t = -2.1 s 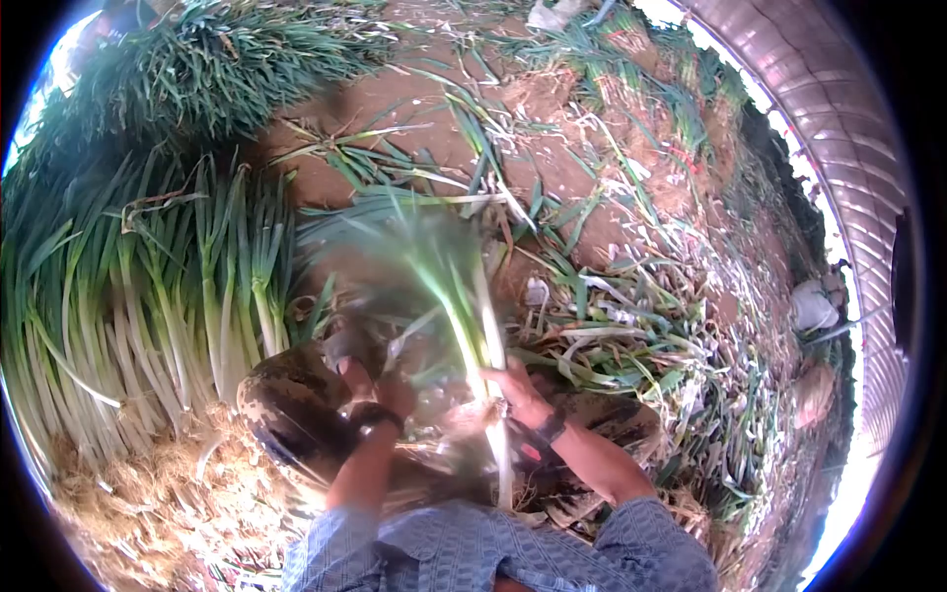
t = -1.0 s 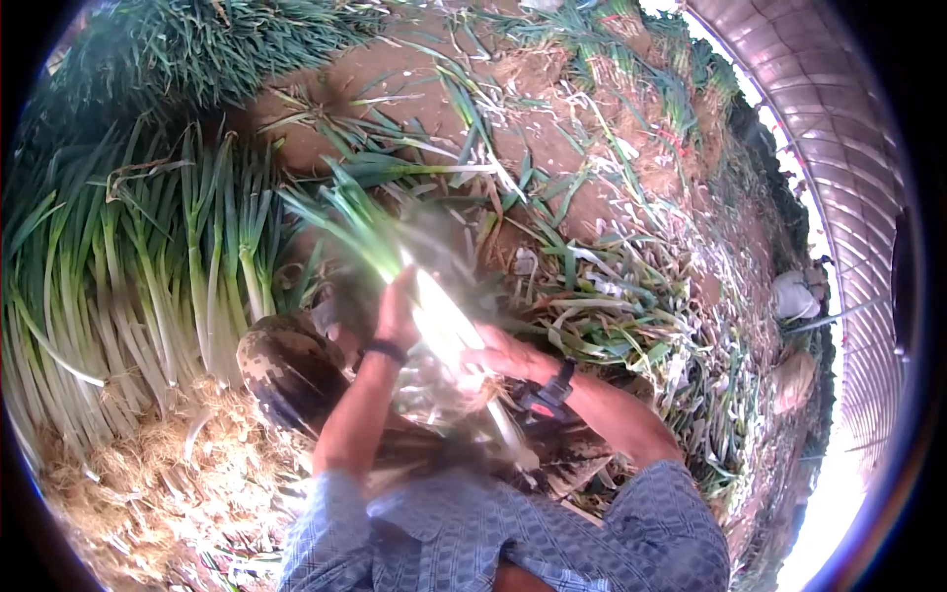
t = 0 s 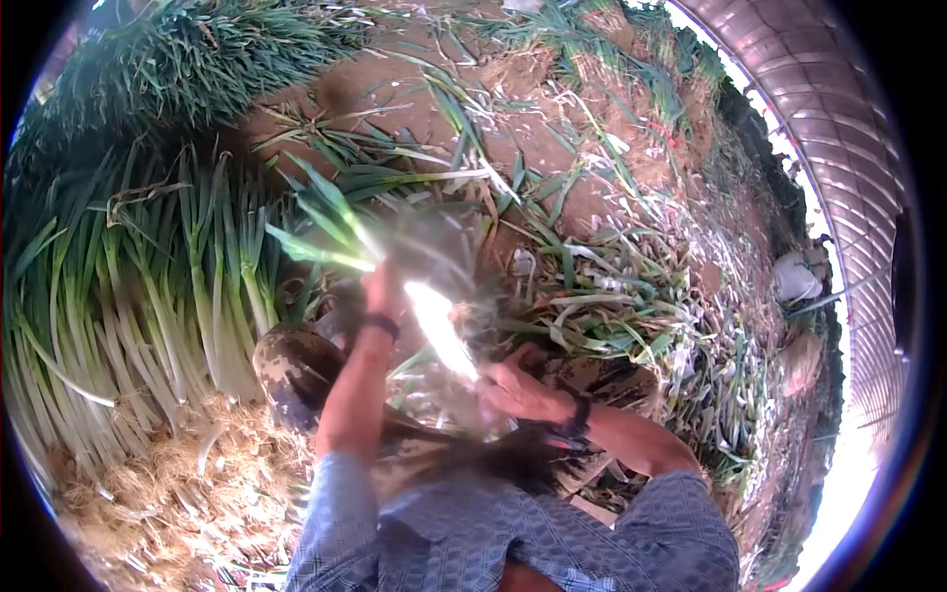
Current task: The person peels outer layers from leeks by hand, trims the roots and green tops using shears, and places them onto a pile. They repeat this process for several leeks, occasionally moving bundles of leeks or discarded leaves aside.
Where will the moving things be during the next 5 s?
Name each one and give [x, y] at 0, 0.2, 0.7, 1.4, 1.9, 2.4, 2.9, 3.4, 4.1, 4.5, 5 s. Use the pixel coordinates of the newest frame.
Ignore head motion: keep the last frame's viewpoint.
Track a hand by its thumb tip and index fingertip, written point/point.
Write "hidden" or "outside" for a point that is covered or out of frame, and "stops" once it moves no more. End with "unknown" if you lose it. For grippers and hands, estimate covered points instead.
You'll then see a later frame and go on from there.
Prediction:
bunch of leeks: [400, 284] [410, 284] [380, 264] [399, 274] [403, 296] [409, 311] [431, 309] [453, 324] [169, 260] [178, 297] [183, 302]
peeled leek skins: hidden [507, 411] [685, 293] hidden hidden hidden hidden hidden hidden hidden hidden
left hand: [395, 257]/[392, 262] [412, 268]/[412, 268] [374, 248]/[373, 250] [394, 255]/[393, 258] [394, 281]/[413, 282] [424, 296]/[427, 301] [440, 313]/[449, 308] [422, 416]/[421, 383] [187, 313]/[197, 316] [204, 344]/[191, 350] [206, 360]/[180, 346]
right hand: [473, 383]/[478, 394] [496, 396]/[497, 395] [675, 335]/[681, 301] [492, 396]/[505, 336] [438, 392]/[458, 339] [449, 371]/[450, 359] [505, 436]/[506, 434] [473, 293]/[421, 288] [297, 304]/[293, 275] [443, 316]/[441, 307] [457, 292]/[457, 293]

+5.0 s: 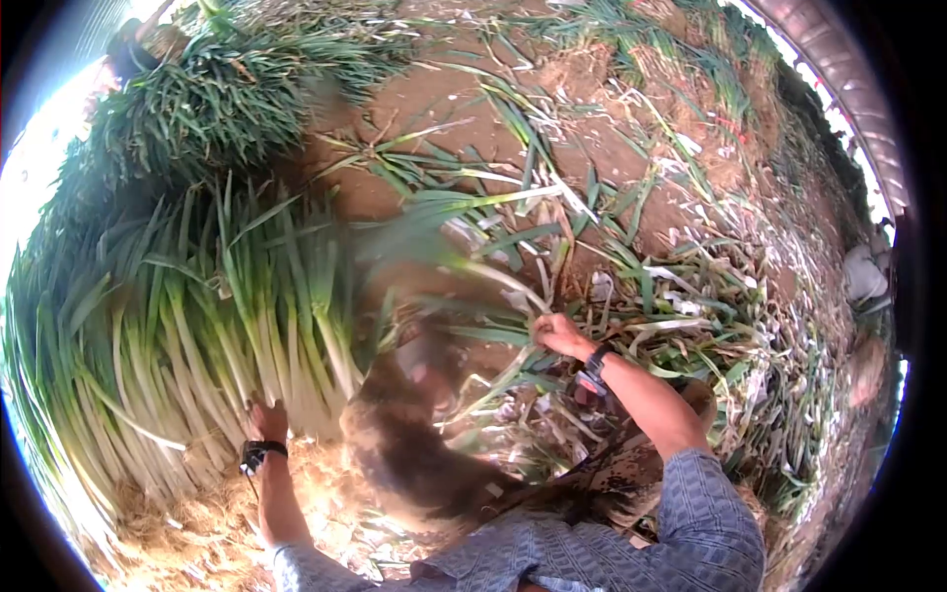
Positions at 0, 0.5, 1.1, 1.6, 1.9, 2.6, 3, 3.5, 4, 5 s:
leek with broad green leaves: [471, 266] [469, 260] [466, 219] [469, 226] [509, 264] [563, 201] [498, 254] [508, 226] [479, 248] [465, 243]
slender leek with green leaves: [488, 200] [488, 200] [488, 200] [475, 214] [514, 257] [586, 194] [533, 253] [556, 244] [593, 219] [633, 254]
left hand: [278, 402]/[251, 388] [364, 344]/[366, 341] [379, 289]/[384, 292] [396, 281]/[401, 284] [405, 279]/[412, 283] [568, 251]/[562, 243] [518, 273]/[526, 275] [493, 241]/[499, 246] [502, 252]/[500, 256] [422, 229]/[469, 237]
right hand: [533, 334]/[533, 334] [515, 289]/[518, 277] [520, 213]/[520, 204] [516, 222]/[512, 215] [568, 270]/[567, 265] [613, 292]/[611, 272] [573, 351]/[567, 334] [572, 359]/[577, 334] [576, 342]/[583, 326] [616, 323]/[620, 310]

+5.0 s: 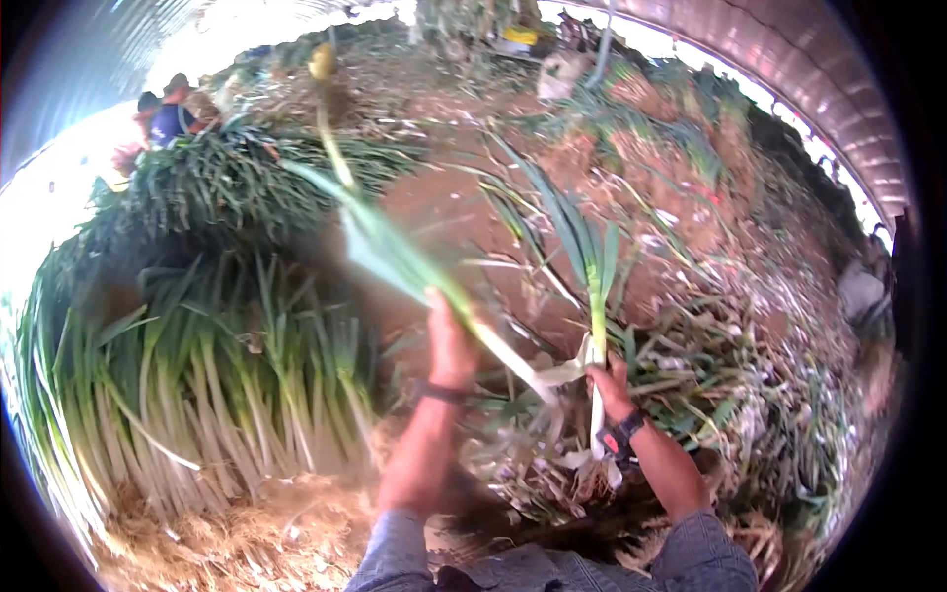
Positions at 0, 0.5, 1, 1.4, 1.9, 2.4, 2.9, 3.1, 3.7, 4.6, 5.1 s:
leek with broad green leaves: [462, 308] [451, 311] [467, 334] [497, 349] [428, 332] [459, 341] [444, 349] [443, 346] [452, 356] [223, 412] [58, 446]
slender leek with green leaves: [598, 311] [704, 348] [483, 334] [514, 351] [439, 331] [472, 340] [451, 348] [450, 345] [461, 356] [216, 402] [63, 444]
left hand: [429, 287]/[461, 295] [422, 281]/[456, 285] [442, 323]/[472, 310] [517, 342]/[523, 340] [421, 311]/[432, 315] [460, 316]/[467, 316] [447, 329]/[452, 331] [453, 331]/[450, 323] [463, 348]/[465, 348] [297, 536]/[263, 493] [108, 465]/[90, 465]
right hand: [589, 368]/[592, 358] [674, 363]/[678, 364] [512, 404]/[509, 396] [520, 399]/[506, 380] [647, 486]/[628, 481] [555, 440]/[572, 445] [677, 429]/[686, 393] [569, 471]/[570, 436] [626, 422]/[621, 395] [322, 573]/[267, 459] [459, 460]/[457, 445]

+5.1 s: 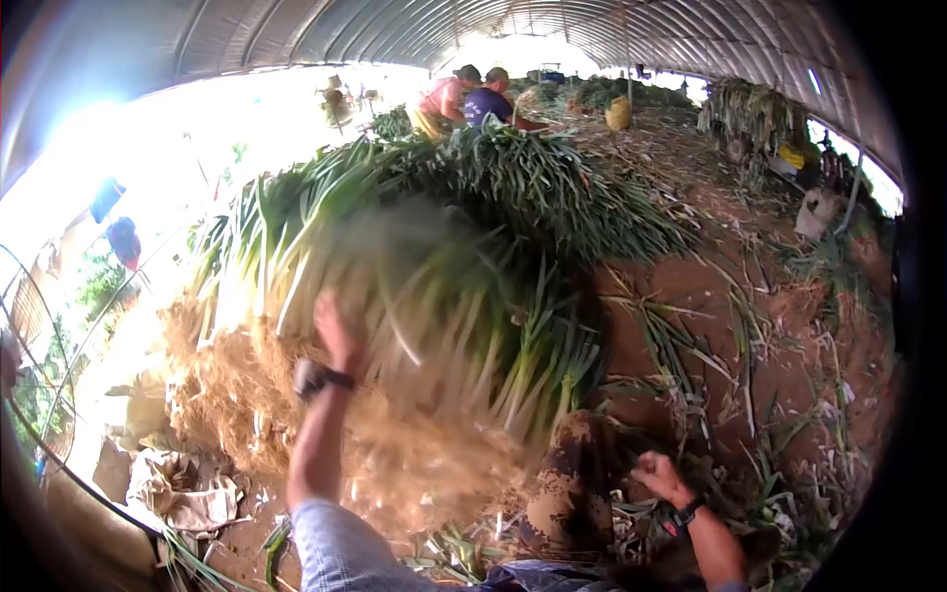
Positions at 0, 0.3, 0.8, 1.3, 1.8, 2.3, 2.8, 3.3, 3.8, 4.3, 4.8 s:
left hand: [355, 303]/[337, 290] [564, 413]/[561, 405] [638, 468]/[638, 460] [611, 452]/[610, 450] [659, 428]/[661, 416] [776, 428]/[777, 429] [767, 424]/[765, 430] [788, 462]/[781, 472] [794, 486]/[786, 493] [693, 585]/[689, 586] unknown
right hand: [632, 476]/[637, 465] [647, 519]/[640, 511] [639, 538]/[641, 535] [632, 539]/[634, 535] [659, 546]/[662, 540] [621, 560]/[619, 554] [615, 541]/[607, 538] [627, 519]/[621, 517] [738, 513]/[735, 512] unknown

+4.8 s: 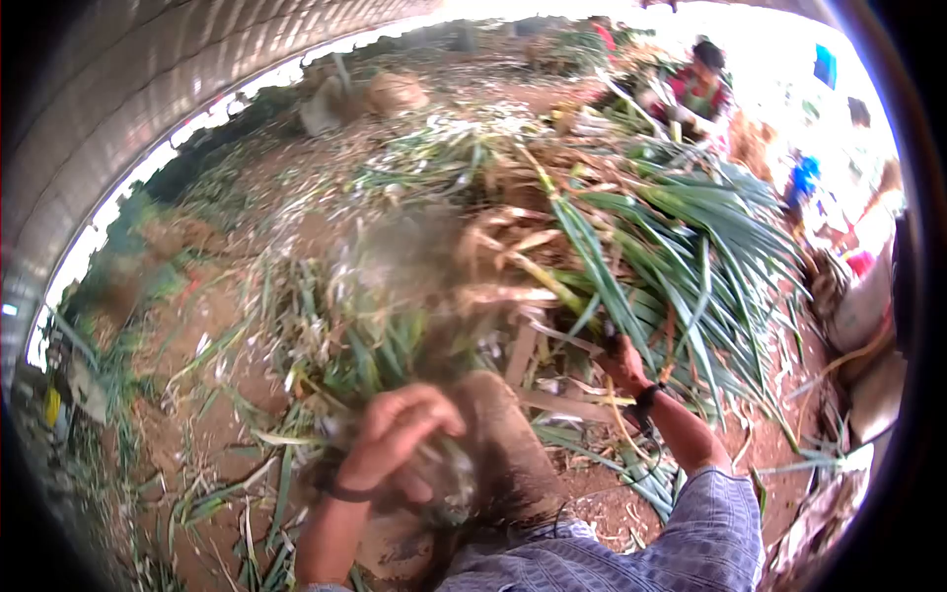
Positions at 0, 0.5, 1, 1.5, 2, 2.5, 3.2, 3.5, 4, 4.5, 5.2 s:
black-handled metal tool: hidden hidden hidden hidden [614, 332] [658, 329] [599, 394] [574, 385] [666, 263] [619, 301] [638, 313]
long thin leek: [556, 200] [556, 200] [556, 200] [556, 200] [556, 200] [556, 200] [556, 200] [556, 200] [556, 200] [556, 200] [575, 242]
left hand: [442, 411]/[449, 420] outside/[252, 571] [190, 457]/[213, 456] [354, 580]/[388, 557] [489, 425]/[507, 413] [558, 435]/[564, 439] [584, 377]/[589, 386] [560, 376]/[568, 380] [553, 338]/[560, 342] [554, 218]/[554, 218] [579, 249]/[579, 246]
right hand: [603, 356]/[613, 343] [598, 357]/[609, 338] [610, 359]/[623, 333] [601, 345]/[609, 337] [605, 348]/[613, 344] [668, 349]/[674, 355] [610, 432]/[615, 413] [568, 424]/[582, 376] [646, 306]/[657, 284] [619, 338]/[626, 321] [646, 351]/[652, 332]

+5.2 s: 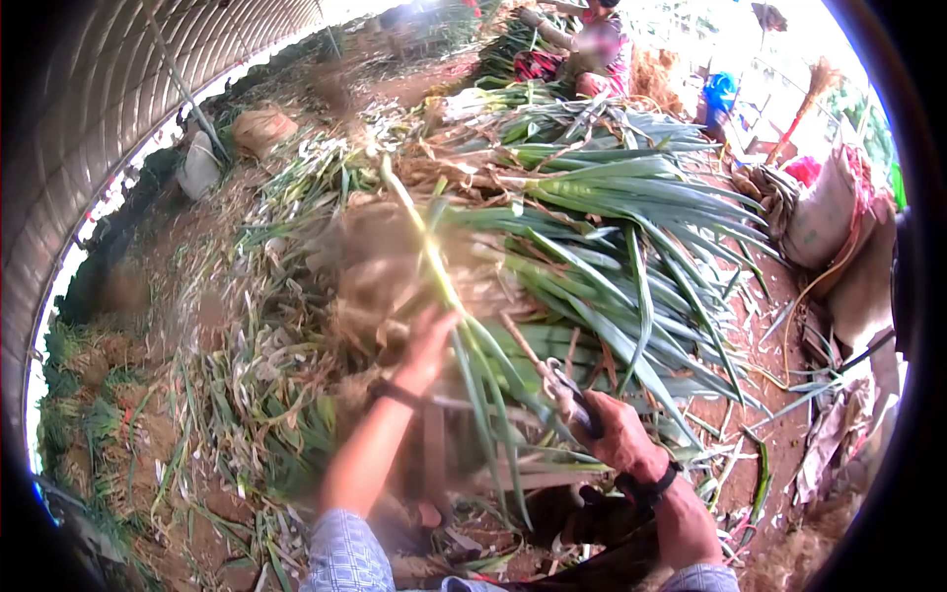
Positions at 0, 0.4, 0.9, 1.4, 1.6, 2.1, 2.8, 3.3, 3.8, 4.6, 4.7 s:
black-handled metal tool: [556, 385] [543, 436] [546, 440] [541, 407] [546, 391] [529, 395] [526, 422] [530, 427] [524, 425] [527, 399] [528, 399]
long thin leek: [451, 303] [493, 397] [494, 397] [486, 381] [487, 379] [503, 427] [473, 449] [194, 433] [227, 554] hidden hidden
left hand: [458, 313]/[460, 304] [495, 421]/[496, 424] [491, 395]/[487, 395] [479, 329]/[474, 320] [479, 331]/[484, 333] [494, 392]/[499, 395] [465, 402]/[469, 408] [126, 380]/[137, 387] [220, 538]/[212, 536] [426, 332]/[428, 330] [426, 329]/[424, 331]
right hand: [578, 433]/[582, 406] [570, 465]/[574, 447] [567, 460]/[560, 443] [561, 436]/[565, 420] [562, 416]/[569, 405] [550, 422]/[554, 405] [544, 445]/[548, 428] [549, 448]/[555, 435] [542, 451]/[540, 434] [552, 431]/[551, 409] [559, 431]/[558, 411]

